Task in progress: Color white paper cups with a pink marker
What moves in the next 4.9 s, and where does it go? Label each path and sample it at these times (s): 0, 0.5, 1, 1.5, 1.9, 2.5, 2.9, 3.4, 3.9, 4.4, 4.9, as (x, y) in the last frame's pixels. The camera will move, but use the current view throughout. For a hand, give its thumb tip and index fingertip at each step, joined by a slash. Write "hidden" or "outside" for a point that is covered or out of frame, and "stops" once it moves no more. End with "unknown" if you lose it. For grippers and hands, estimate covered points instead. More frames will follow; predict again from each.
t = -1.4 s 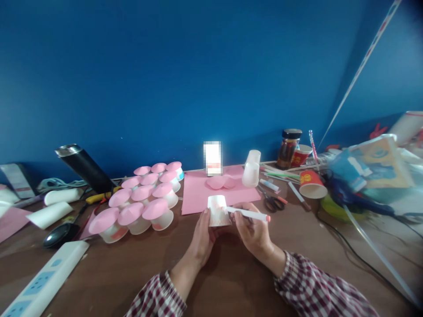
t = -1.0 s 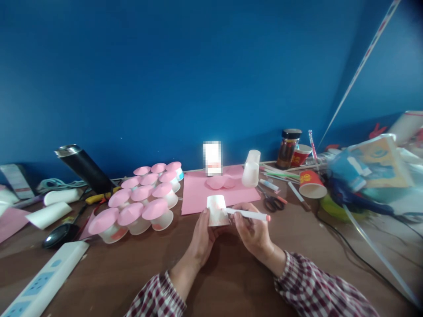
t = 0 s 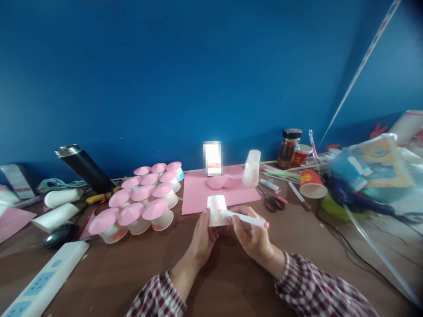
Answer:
pink marker with white barrel: (247, 218) (247, 217) (247, 216) (247, 217) (248, 216) (248, 217) (256, 206) (239, 216) (239, 214) (238, 212) (239, 210)
left hand: (208, 209)/(221, 208) (208, 209)/(221, 208) (208, 209)/(221, 208) (207, 208)/(220, 206) (207, 208)/(221, 207) (209, 211)/(221, 209) (208, 207)/(221, 206) (202, 207)/(217, 202) (204, 207)/(215, 203) (207, 208)/(212, 204) (202, 207)/(210, 202)
right hand: (234, 217)/(232, 214) (234, 216)/(232, 214) (235, 217)/(233, 214) (234, 216)/(232, 214) (235, 217)/(233, 215) (234, 217)/(232, 215) (246, 203)/(242, 204) (232, 216)/(226, 208) (233, 213)/(227, 207) (226, 218)/(228, 203) (227, 215)/(229, 201)

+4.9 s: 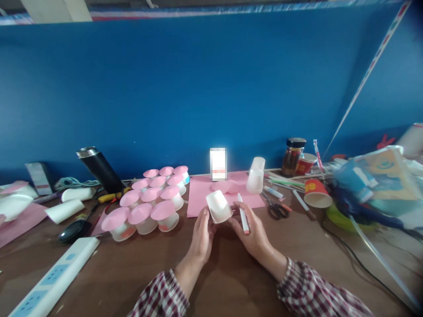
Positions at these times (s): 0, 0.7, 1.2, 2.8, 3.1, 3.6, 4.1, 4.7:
pink marker with white barrel: (243, 215) (245, 213) (244, 214) (244, 228) (243, 230) (242, 231) (240, 231) (244, 226)
left hand: (208, 210)/(215, 205) (215, 213)/(216, 205) (222, 215)/(214, 207) (204, 207)/(217, 204) (220, 213)/(221, 213) (217, 215)/(220, 212) stops
right hand: (232, 219)/(234, 206) (236, 212)/(235, 204) (231, 218)/(234, 204) (236, 227)/(231, 220) (235, 228)/(233, 227) (235, 228)/(232, 227) (233, 229)/(231, 228) (236, 224)/(234, 225)

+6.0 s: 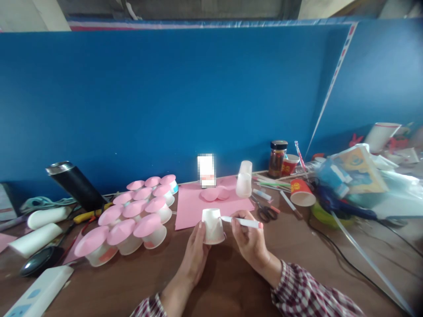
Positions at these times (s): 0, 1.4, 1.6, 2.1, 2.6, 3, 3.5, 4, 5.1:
pink marker with white barrel: (242, 222) (243, 222) (242, 223) (243, 221) (235, 232) (234, 233) (234, 233) (235, 230) (238, 226)
right hand: (234, 220)/(232, 222) (234, 220)/(233, 222) (233, 221)/(232, 223) (235, 220)/(233, 220) (227, 232)/(224, 229) (226, 232)/(223, 229) (226, 231)/(223, 229) (227, 230)/(224, 227) (230, 224)/(229, 226)

